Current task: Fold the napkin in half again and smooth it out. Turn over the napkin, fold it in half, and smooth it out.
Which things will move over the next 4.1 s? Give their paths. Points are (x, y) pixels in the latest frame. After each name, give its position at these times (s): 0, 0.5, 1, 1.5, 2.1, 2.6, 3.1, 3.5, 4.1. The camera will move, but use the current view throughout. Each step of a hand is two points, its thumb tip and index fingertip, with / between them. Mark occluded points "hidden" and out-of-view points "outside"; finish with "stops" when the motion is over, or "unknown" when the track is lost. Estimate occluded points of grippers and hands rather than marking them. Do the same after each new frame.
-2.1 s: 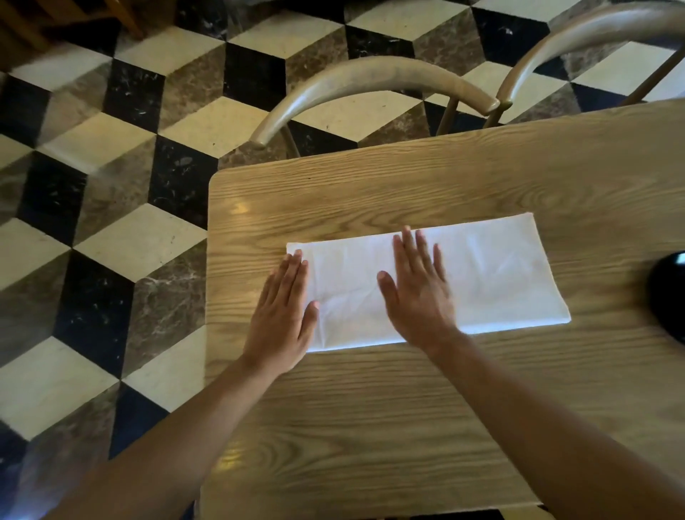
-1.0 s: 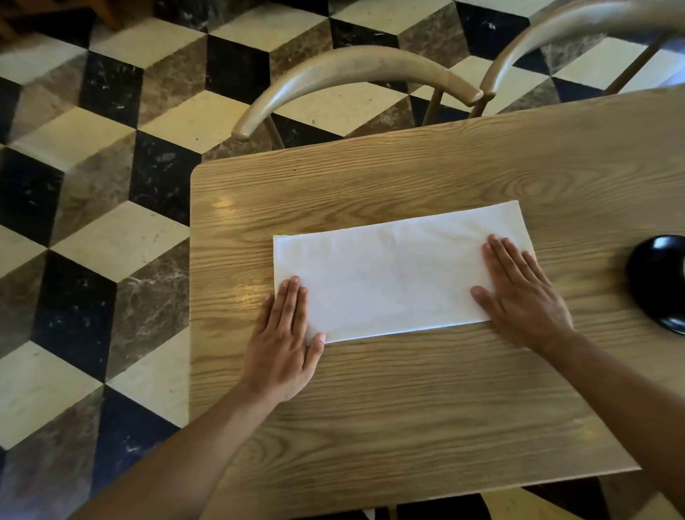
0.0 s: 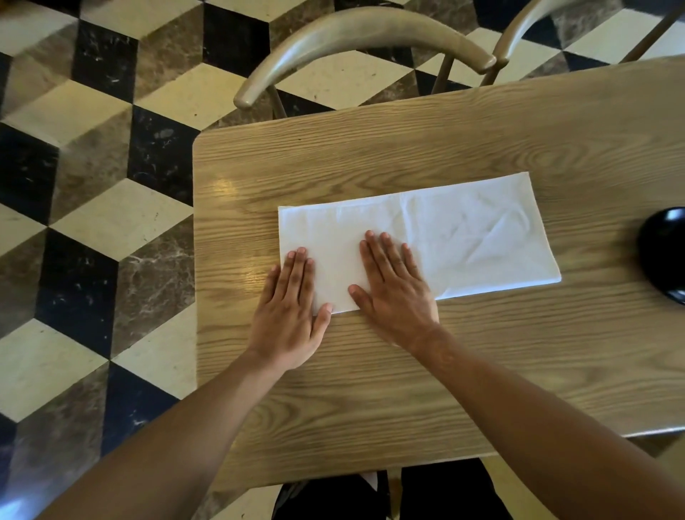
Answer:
white cloth napkin: (415, 246) (415, 246) (415, 246) (415, 246) (417, 244) (428, 241) (492, 239) (490, 149) outside
left hand: (325, 304)/(303, 262) (324, 304)/(304, 261) (324, 302)/(303, 261) (337, 288)/(322, 268) (522, 265)/(534, 238) (532, 241)/(532, 240) (508, 144)/(497, 148) outside outside
right hand: (357, 286)/(370, 242) (467, 269)/(487, 226) (484, 263)/(504, 224) (531, 265)/(542, 244) (553, 270)/(558, 266) (545, 257)/(548, 269) (601, 248)/(632, 250) (628, 40)/(634, 43) unknown

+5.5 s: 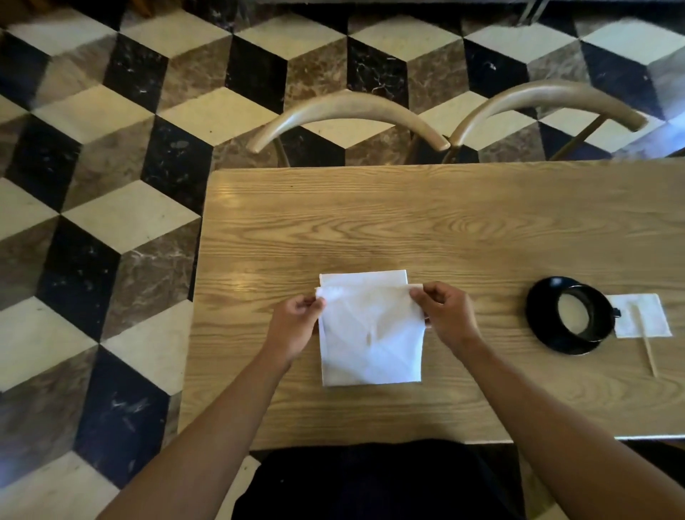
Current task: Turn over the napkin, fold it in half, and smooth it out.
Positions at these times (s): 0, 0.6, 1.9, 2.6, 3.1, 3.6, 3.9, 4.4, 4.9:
left hand: (327, 297)/(327, 306) (319, 288)/(319, 291) (330, 308)/(323, 275) (330, 306)/(322, 274) (334, 312)/(326, 274) (330, 307)/(322, 275) stops
right hand: (411, 292)/(413, 297) (400, 273)/(403, 275) (332, 302)/(338, 276) (375, 306)/(388, 273) (322, 301)/(338, 272) (380, 299)/(396, 269) (371, 290)/(390, 265) (357, 296)/(369, 264) (373, 295)/(391, 265)

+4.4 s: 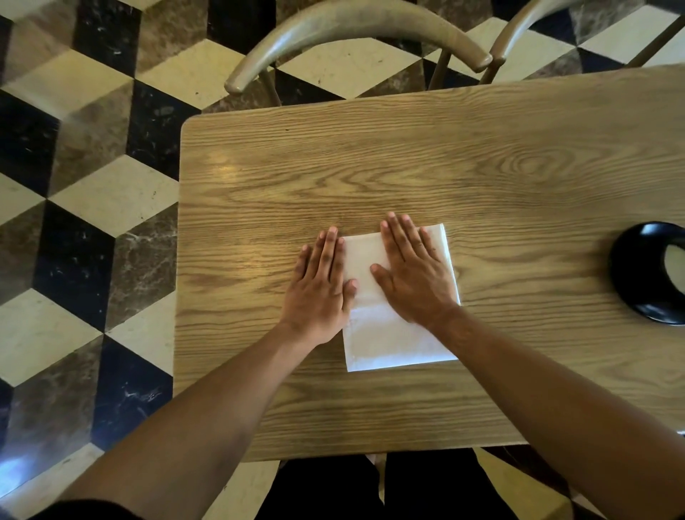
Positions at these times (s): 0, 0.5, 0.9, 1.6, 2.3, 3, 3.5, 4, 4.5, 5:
left hand: (350, 280)/(336, 241) (353, 277)/(336, 236) (365, 351)/(353, 305) (365, 352)/(351, 305) (364, 351)/(351, 305) (360, 350)/(351, 305) (360, 351)/(350, 305) (362, 360)/(356, 328) (355, 356)/(345, 356) (346, 333)/(345, 335)
right hand: (382, 263)/(395, 222) (402, 262)/(423, 221) (366, 323)/(370, 290) (413, 326)/(430, 281) (403, 326)/(419, 283) (370, 316)/(381, 279) (418, 322)/(434, 277) (421, 329)/(426, 298) (448, 361)/(442, 351) (449, 360)/(440, 339)

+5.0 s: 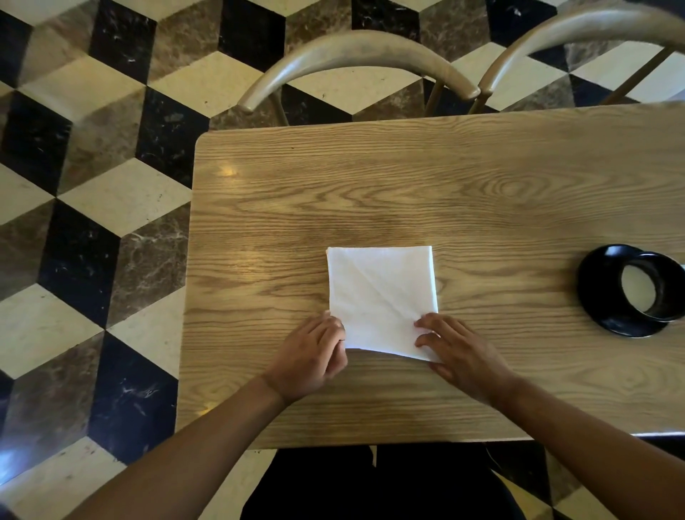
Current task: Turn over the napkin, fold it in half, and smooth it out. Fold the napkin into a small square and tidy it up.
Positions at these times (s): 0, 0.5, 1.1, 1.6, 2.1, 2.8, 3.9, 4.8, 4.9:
white cloth napkin: (382, 300) (387, 303) (385, 282) stops
left hand: (338, 335)/(338, 337) (347, 354)/(342, 334) (341, 292)/(330, 302) (336, 266)/(328, 281) (332, 260)/(328, 279) (337, 275)/(321, 254) (344, 289)/(335, 253) stops
right hand: (431, 362)/(424, 343) (438, 344)/(432, 323) (435, 285)/(448, 292) (429, 256)/(438, 269) (426, 255)/(437, 268) (421, 260)/(429, 245) (397, 276)/(418, 238) (389, 282)/(406, 244) (404, 280)/(422, 244)

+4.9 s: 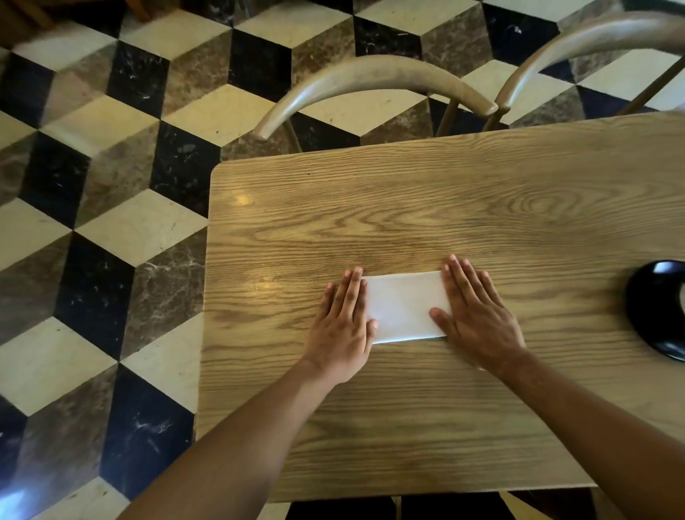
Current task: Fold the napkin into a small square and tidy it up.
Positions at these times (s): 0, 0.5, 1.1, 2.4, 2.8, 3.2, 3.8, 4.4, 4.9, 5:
white cloth napkin: (407, 307) (407, 307) (401, 328) (414, 343) (415, 334) stops
left hand: (369, 320)/(357, 281) (373, 314)/(360, 283) (361, 356)/(351, 345) (402, 401)/(382, 333) (393, 350)/(384, 354) (395, 316)/(383, 336) (392, 303)/(376, 323) (390, 309)/(360, 306) (394, 331)/(393, 291) (394, 331)/(392, 291)
right hand: (433, 308)/(450, 267) (459, 329)/(468, 295) (412, 394)/(402, 362) (431, 382)/(428, 363) (429, 361)/(432, 358) (443, 333)/(451, 353) (440, 318)/(445, 338) (444, 325)/(456, 319) (408, 344)/(425, 307) (405, 345)/(427, 306)

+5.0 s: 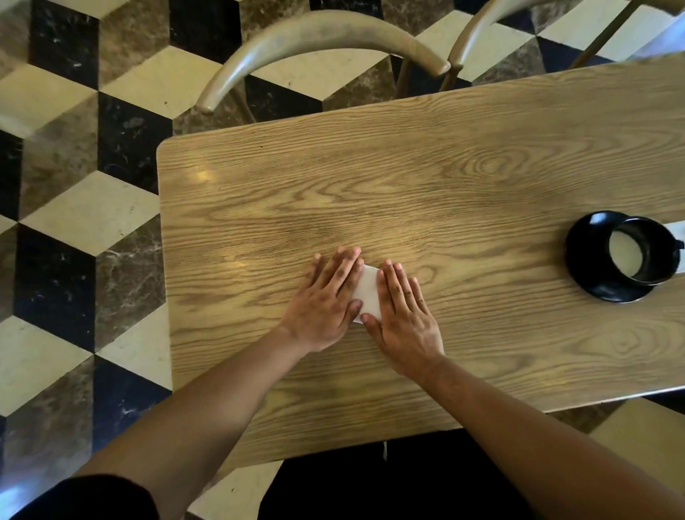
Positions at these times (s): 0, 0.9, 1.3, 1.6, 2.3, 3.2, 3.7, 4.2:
white cloth napkin: (367, 294) (367, 294) (367, 294) (367, 294) (367, 294) (367, 294) (379, 310) (414, 356)
left hand: (358, 299)/(354, 261) (325, 311)/(304, 278) (310, 315)/(287, 280) (310, 315)/(286, 280) (310, 315)/(285, 279) (311, 314)/(285, 280) (356, 300)/(341, 296) (381, 341)/(373, 342)
right hand: (368, 311)/(387, 272) (351, 294)/(360, 254) (344, 291)/(353, 249) (341, 291)/(351, 249) (328, 292)/(347, 242) (387, 283)/(402, 253) (422, 308)/(421, 323) (429, 339)/(431, 351)

